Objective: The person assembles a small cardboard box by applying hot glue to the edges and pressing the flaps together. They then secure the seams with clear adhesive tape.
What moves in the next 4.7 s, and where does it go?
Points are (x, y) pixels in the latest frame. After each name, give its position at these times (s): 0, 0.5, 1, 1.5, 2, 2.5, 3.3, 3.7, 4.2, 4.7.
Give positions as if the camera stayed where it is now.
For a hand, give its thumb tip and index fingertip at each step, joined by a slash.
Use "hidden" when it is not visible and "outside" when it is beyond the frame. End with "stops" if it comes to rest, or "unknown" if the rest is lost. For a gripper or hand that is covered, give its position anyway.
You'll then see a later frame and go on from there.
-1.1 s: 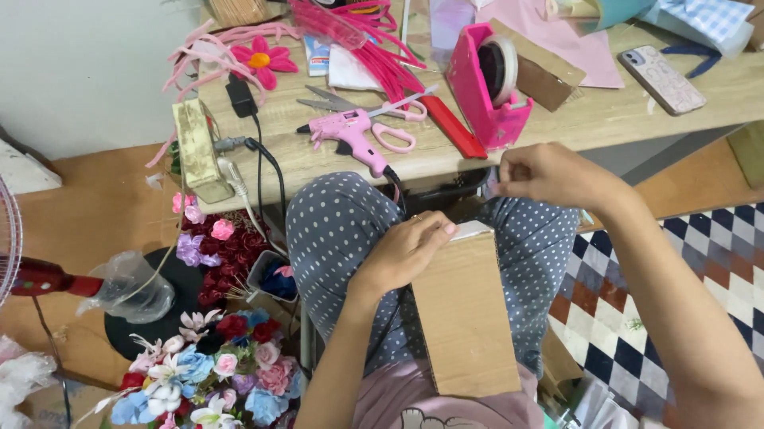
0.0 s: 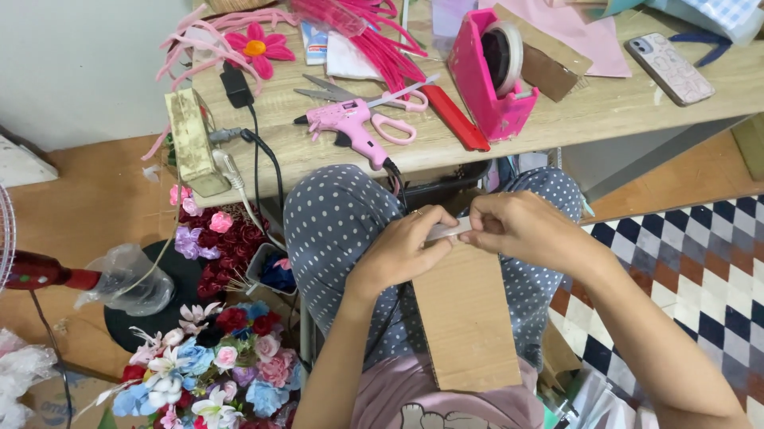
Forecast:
brown cardboard box: (467, 307) (468, 305) (467, 305) (467, 306) (459, 317) (462, 314) (461, 313) (459, 313) (462, 313) (561, 254)
strip of clear tape: (460, 236) (481, 235) (484, 239) (483, 238) (468, 255) (467, 256) hidden hidden hidden hidden
left hand: (447, 244)/(451, 230) (445, 248)/(448, 226) (445, 249)/(450, 227) (445, 252)/(449, 229) (434, 257)/(446, 245) (446, 248)/(451, 238) (453, 247)/(452, 237) (453, 252)/(451, 238) (444, 232)/(451, 224) (417, 226)/(429, 204)
right hand: (478, 238)/(485, 239) (506, 241)/(494, 220) (515, 242)/(514, 229) (510, 234)/(517, 229) (483, 247)/(464, 220) (446, 268)/(466, 216) (484, 233)/(464, 215) (499, 230)/(462, 213) (497, 238)/(466, 222) (695, 245)/(642, 209)

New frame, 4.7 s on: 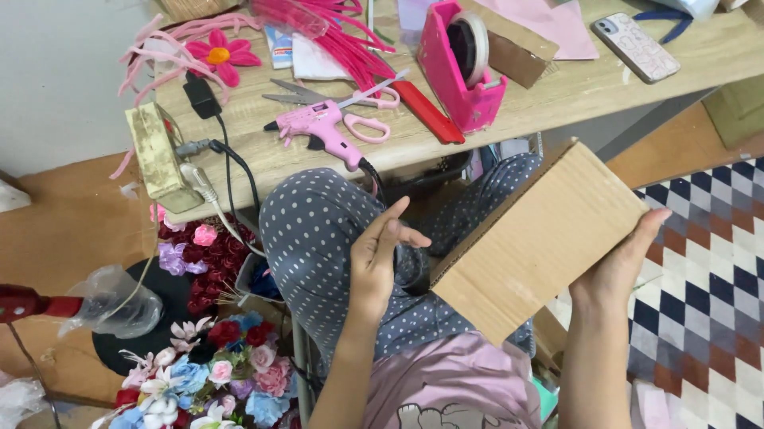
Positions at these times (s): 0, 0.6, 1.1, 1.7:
brown cardboard box: (540, 241) (545, 219) (484, 217) (480, 223)
left hand: (393, 225)/(405, 201) (427, 253)/(440, 242) (437, 259)/(438, 242) (434, 252)/(445, 250)
right hand: (665, 221)/(615, 189) (660, 243)/(626, 208) (539, 215)/(592, 189) (448, 250)/(538, 194)

